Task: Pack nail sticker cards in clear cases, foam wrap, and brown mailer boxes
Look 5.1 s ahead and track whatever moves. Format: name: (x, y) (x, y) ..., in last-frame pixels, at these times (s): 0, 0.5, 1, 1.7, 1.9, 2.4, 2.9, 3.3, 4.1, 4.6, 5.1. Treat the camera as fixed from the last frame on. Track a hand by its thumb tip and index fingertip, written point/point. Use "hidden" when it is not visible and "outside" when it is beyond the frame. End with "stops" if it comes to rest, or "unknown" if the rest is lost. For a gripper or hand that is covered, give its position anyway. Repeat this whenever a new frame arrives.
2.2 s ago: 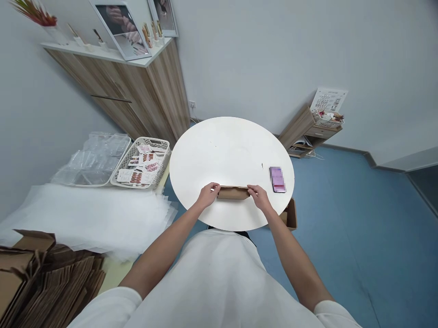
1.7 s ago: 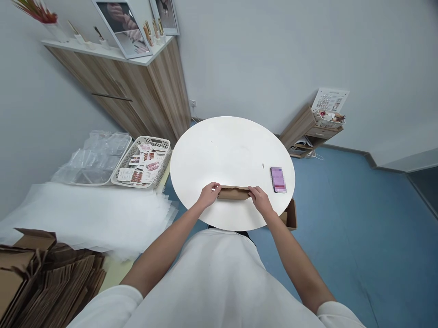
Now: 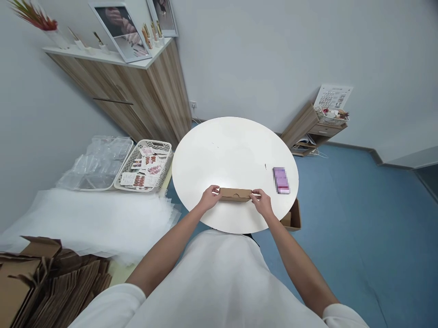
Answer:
brown cardboard mailer box: (235, 194) (235, 193) (241, 210) (247, 220) (269, 224) (290, 215) (290, 215) hidden hidden hidden hidden
white card of purple nail stickers: (128, 179) (128, 179) (128, 179) (128, 179) hidden hidden hidden hidden hidden (128, 179) (138, 180)
left hand: (221, 195)/(220, 190) (222, 198)/(222, 192) (230, 203)/(227, 197) (267, 203)/(260, 202) (304, 207)/(293, 204) (326, 214)/(318, 206) (276, 198)/(269, 191) (204, 222)/(199, 214) (148, 216)/(144, 211) (118, 182)/(110, 179) (130, 180)/(124, 177)
right hand: (252, 196)/(251, 192) (252, 199)/(251, 198) (253, 205)/(255, 201) (290, 212)/(287, 209) (323, 221)/(319, 218) (342, 232)/(339, 228) (297, 196)/(290, 192) (227, 213)/(222, 209) (173, 203)/(168, 201) (131, 178)/(130, 174) (136, 178)/(134, 173)

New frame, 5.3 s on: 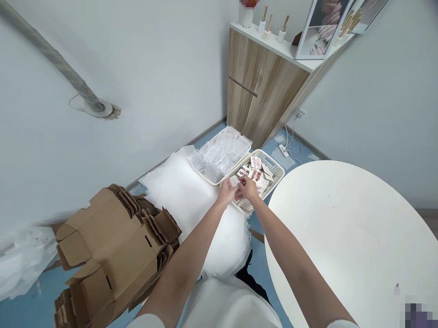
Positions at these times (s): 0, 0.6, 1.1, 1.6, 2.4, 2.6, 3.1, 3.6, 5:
white card of purple nail stickers: (235, 181) (275, 214) outside outside (296, 245) (286, 234) (283, 235) (284, 222) (283, 216)
left hand: (236, 188)/(230, 179) (273, 219)/(273, 217) (358, 319)/(348, 308) outside (283, 247)/(288, 229) (273, 236)/(279, 222) (272, 240)/(274, 222) (273, 230)/(275, 214) (267, 259)/(266, 245)
right hand: (241, 184)/(238, 181) (272, 222)/(269, 215) outside outside (294, 256)/(301, 239) (284, 244)/(291, 230) (280, 246)/(290, 232) (283, 237)/(293, 225) (300, 274)/(297, 260)

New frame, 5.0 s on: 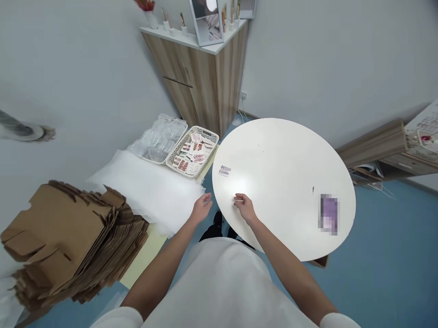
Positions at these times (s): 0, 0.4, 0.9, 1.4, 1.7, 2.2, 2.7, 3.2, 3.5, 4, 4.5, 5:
clear hinged plastic case: hidden hidden hidden hidden (148, 146) (170, 148) (246, 194) (277, 219) (277, 214) (287, 219) (294, 226) (301, 232)
left hand: (213, 203)/(212, 194) (192, 205)/(192, 197) (149, 152)/(141, 145) (148, 148)/(143, 142) (149, 148)/(143, 142) (164, 148)/(159, 147) (238, 196)/(237, 190) (273, 215)/(268, 212) (270, 215)/(264, 213) (278, 239)/(275, 204) (288, 240)/(291, 214) (296, 246)/(296, 215)
right hand: (236, 202)/(236, 195) (213, 195)/(211, 192) (167, 150)/(166, 143) (160, 144)/(160, 134) (160, 145)/(160, 134) (177, 146)/(180, 142) (254, 186)/(253, 182) (283, 206)/(278, 203) (296, 214)/(292, 210) (299, 228)/(298, 229) (309, 248)/(309, 229) (310, 249)/(309, 235)

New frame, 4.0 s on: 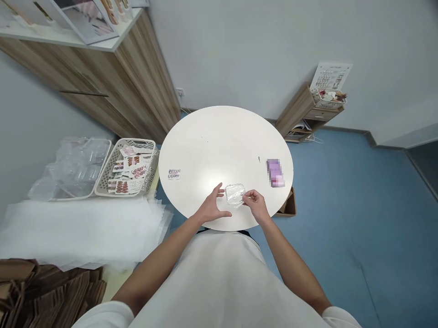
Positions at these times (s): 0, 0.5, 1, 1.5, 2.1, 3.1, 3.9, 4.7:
clear hinged plastic case: (235, 194) (242, 197) (248, 199) (248, 199) (248, 194) (237, 193) (234, 194) (233, 181)
left hand: (232, 214)/(223, 185) (240, 211)/(237, 188) (247, 213)/(241, 187) (246, 213)/(243, 188) (242, 205)/(237, 186) (231, 207)/(230, 200) (230, 210)/(228, 203) (228, 202)/(225, 190)
right hand: (244, 197)/(247, 198) (256, 209)/(253, 194) (258, 209)/(253, 199) (259, 210)/(254, 199) (259, 204)/(254, 193) (250, 196)/(246, 191) (243, 208)/(242, 200) (238, 197)/(242, 189)

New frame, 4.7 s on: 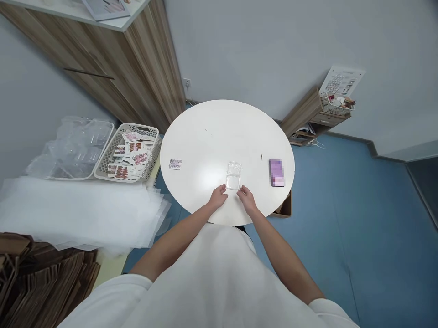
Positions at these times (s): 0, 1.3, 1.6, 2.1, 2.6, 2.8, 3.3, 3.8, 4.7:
white card of purple nail stickers: (175, 164) (175, 164) (175, 164) (176, 165) (176, 165) (178, 167) (201, 179) (232, 187) (233, 183)
left hand: (227, 197)/(225, 185) (176, 192)/(174, 185) (169, 176)/(166, 168) (172, 170)/(169, 158) (172, 171)/(171, 159) (173, 174)/(173, 160) (196, 188)/(197, 173) (226, 194)/(227, 181) (228, 190)/(229, 176)
right hand: (238, 193)/(242, 185) (204, 193)/(202, 189) (191, 182)/(191, 175) (180, 171)/(184, 160) (181, 170)/(183, 161) (183, 171)/(184, 162) (208, 187)/(209, 173) (237, 195)/(237, 181) (238, 190)/(238, 178)

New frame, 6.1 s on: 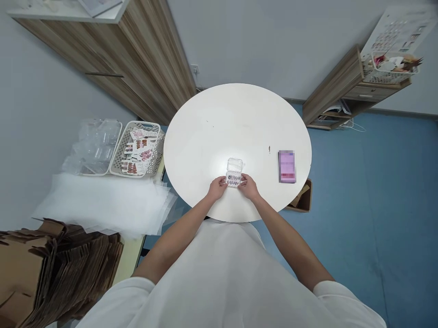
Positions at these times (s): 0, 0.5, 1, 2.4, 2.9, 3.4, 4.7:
white card of purple nail stickers: (233, 180) (220, 189) (214, 191) (222, 187) (212, 185) (182, 171) (173, 152)
clear hinged plastic case: (234, 173) (221, 181) (215, 184) (222, 186) (212, 184) (181, 170) (172, 151)
left hand: (226, 185)/(226, 178) (212, 189)/(213, 185) (203, 192)/(207, 186) (215, 192)/(215, 185) (205, 192)/(203, 185) (177, 177)/(176, 170) (169, 160)/(165, 152)
right hand: (239, 186)/(241, 175) (228, 192)/(230, 182) (224, 181)/(226, 177) (230, 192)/(233, 186) (218, 189)/(223, 182) (184, 176)/(192, 168) (174, 159)/(183, 151)

